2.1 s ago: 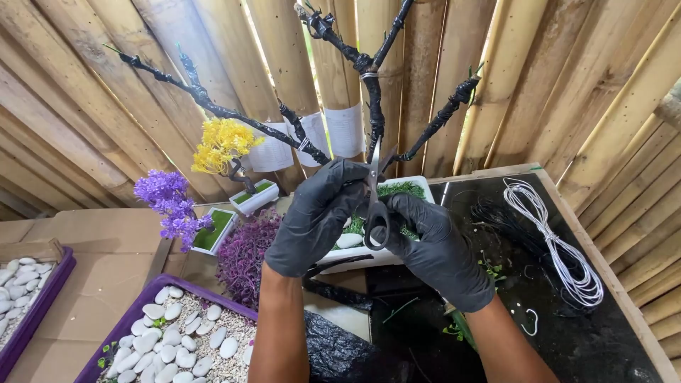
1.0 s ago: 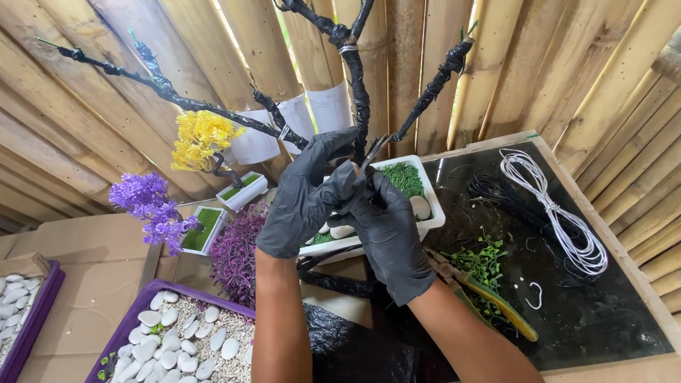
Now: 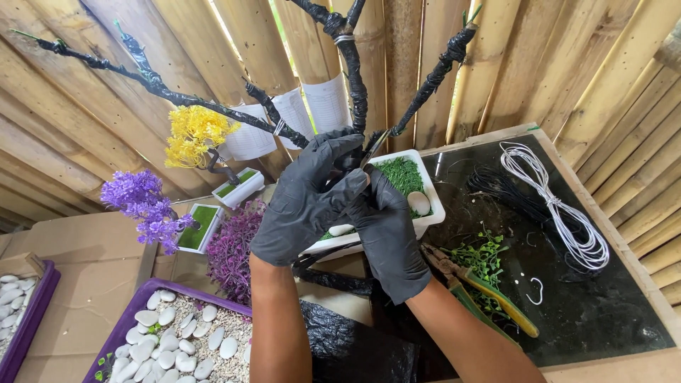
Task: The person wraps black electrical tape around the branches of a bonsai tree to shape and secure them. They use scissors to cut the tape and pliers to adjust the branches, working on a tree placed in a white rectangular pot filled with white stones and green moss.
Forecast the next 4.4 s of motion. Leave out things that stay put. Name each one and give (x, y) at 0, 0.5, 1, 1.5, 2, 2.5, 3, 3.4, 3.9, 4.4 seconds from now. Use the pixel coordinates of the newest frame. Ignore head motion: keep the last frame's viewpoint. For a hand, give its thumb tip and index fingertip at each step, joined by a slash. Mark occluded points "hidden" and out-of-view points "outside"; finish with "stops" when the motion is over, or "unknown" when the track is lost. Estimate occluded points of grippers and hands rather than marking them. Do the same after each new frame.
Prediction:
left hand: (368, 173)/(359, 126) (373, 179)/(363, 131) (374, 184)/(368, 142) (365, 178)/(358, 138) (374, 181)/(372, 133) (348, 165)/(372, 138) stops
right hand: (347, 182)/(336, 169) (344, 179)/(342, 156) (348, 179)/(337, 175) (348, 193)/(355, 168) (366, 181)/(360, 168) (364, 184)/(360, 161) (364, 184)/(370, 156) (364, 185)/(364, 160) (357, 175)/(352, 164) (361, 175)/(357, 161)

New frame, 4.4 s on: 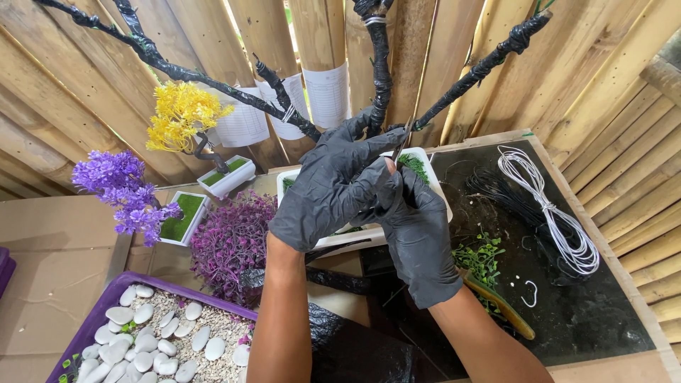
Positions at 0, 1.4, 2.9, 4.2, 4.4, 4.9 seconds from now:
black-handled scissors: (397, 157) (397, 158) (397, 158) (379, 186) (374, 194) (395, 183)
left hand: (385, 166)/(403, 135) (387, 164)/(402, 137) (388, 163)/(403, 137) (364, 150)/(367, 157) (358, 152)/(358, 158) (312, 118)/(319, 127)
right hand: (385, 173)/(377, 157) (386, 174)/(376, 161) (388, 174)/(383, 156) (386, 221)/(368, 188) (389, 236)/(356, 205) (395, 217)/(372, 193)

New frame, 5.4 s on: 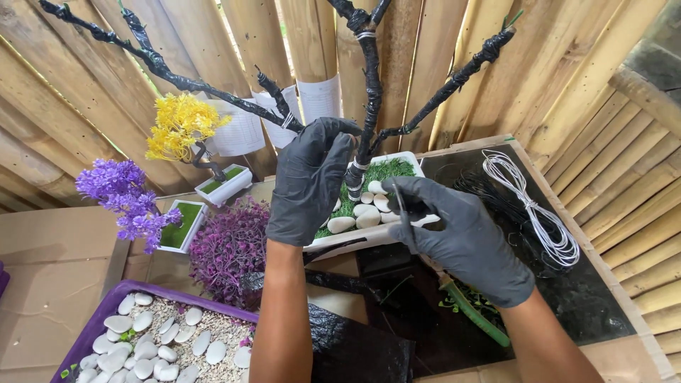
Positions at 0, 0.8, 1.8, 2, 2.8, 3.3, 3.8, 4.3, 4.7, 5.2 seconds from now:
black-handled scissors: (403, 211) (424, 165) (417, 152) (418, 153) (421, 155) stops
left hand: (350, 135)/(359, 126) (383, 149)/(387, 133) (389, 151)/(391, 128) (388, 150)/(391, 128) (391, 149)/(395, 125) (396, 146)/(392, 125) (398, 146)/(394, 126) (390, 154)/(393, 126) stops
right hand: (383, 228)/(387, 181) (435, 175)/(417, 149) (431, 167)/(409, 147) (433, 167)/(410, 148) (429, 171)/(409, 155) (425, 176)/(406, 151) (425, 176)/(407, 151) (426, 172)/(406, 155) (426, 166)/(407, 152) (432, 176)/(411, 155)

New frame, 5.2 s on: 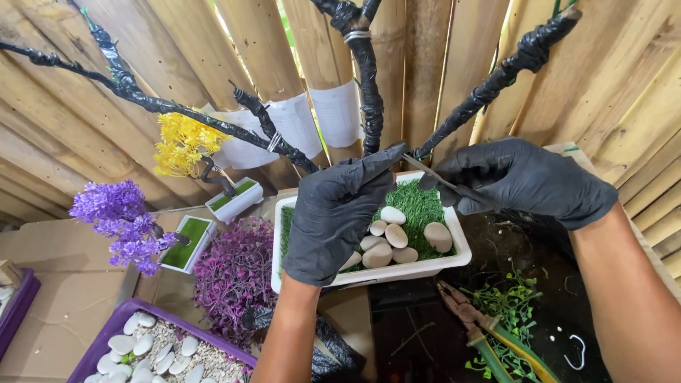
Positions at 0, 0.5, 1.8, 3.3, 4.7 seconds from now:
black-handled scissors: (445, 183) (442, 184) (475, 142) (478, 218) (479, 226)
left hand: (392, 184)/(395, 148) (393, 189)/(395, 154) (391, 184)/(399, 151) (395, 156)/(392, 153) (388, 209)/(406, 163)
right hand: (456, 207)/(430, 177) (449, 206)/(424, 179) (479, 157)/(459, 128) (490, 243)/(493, 221) (482, 251)/(493, 223)

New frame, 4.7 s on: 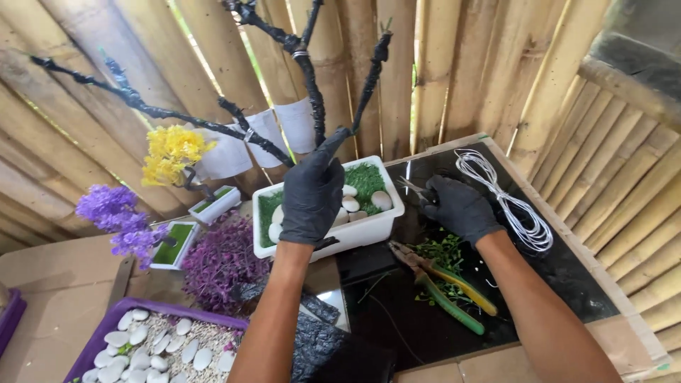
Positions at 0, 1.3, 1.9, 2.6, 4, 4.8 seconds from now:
black-handled scissors: (419, 191) (422, 198) (424, 211) (423, 207) (416, 197) (416, 197)
short green wire piece: (372, 287) hidden (371, 245) (374, 273) (367, 284) (367, 284)
left hand: (336, 163)/(342, 127) (383, 275)/(374, 271) (366, 262)/(363, 257) (359, 274)/(363, 271) (347, 145)/(338, 122) (349, 133)/(347, 130)
right hand: (423, 210)/(429, 188) (428, 214)/(433, 201) (420, 188)/(442, 199) (429, 223)/(432, 213) (422, 217)/(422, 196) (423, 218)/(423, 197)

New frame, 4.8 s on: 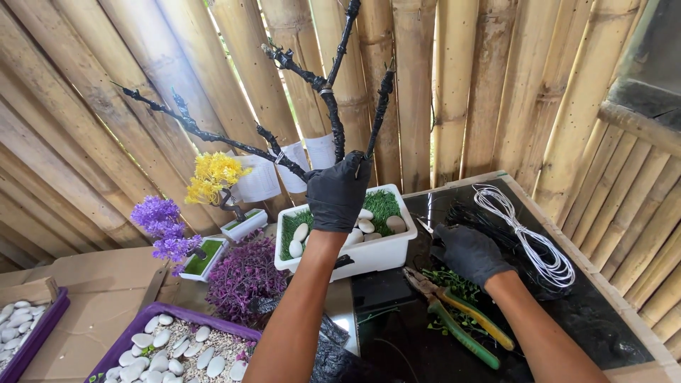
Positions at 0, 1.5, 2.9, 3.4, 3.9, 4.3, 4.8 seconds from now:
black-handled scissors: (430, 230) (429, 230) (429, 247) stops
short black tape strip: (343, 262) (343, 262) (345, 268) (328, 275) (335, 268) (350, 278) (373, 272)
left hand: (366, 163)/(364, 160) (370, 160)/(364, 162) (335, 268)/(332, 272) (307, 295)/(306, 294) (329, 299)/(331, 292) (356, 286)/(362, 281) (359, 282)/(360, 266)
right hand: (435, 251)/(436, 231) (431, 253)/(435, 231) (327, 365)/(327, 345) (339, 298)/(332, 282) (353, 275)/(355, 258) (344, 276)/(355, 224) (413, 233)/(407, 225)

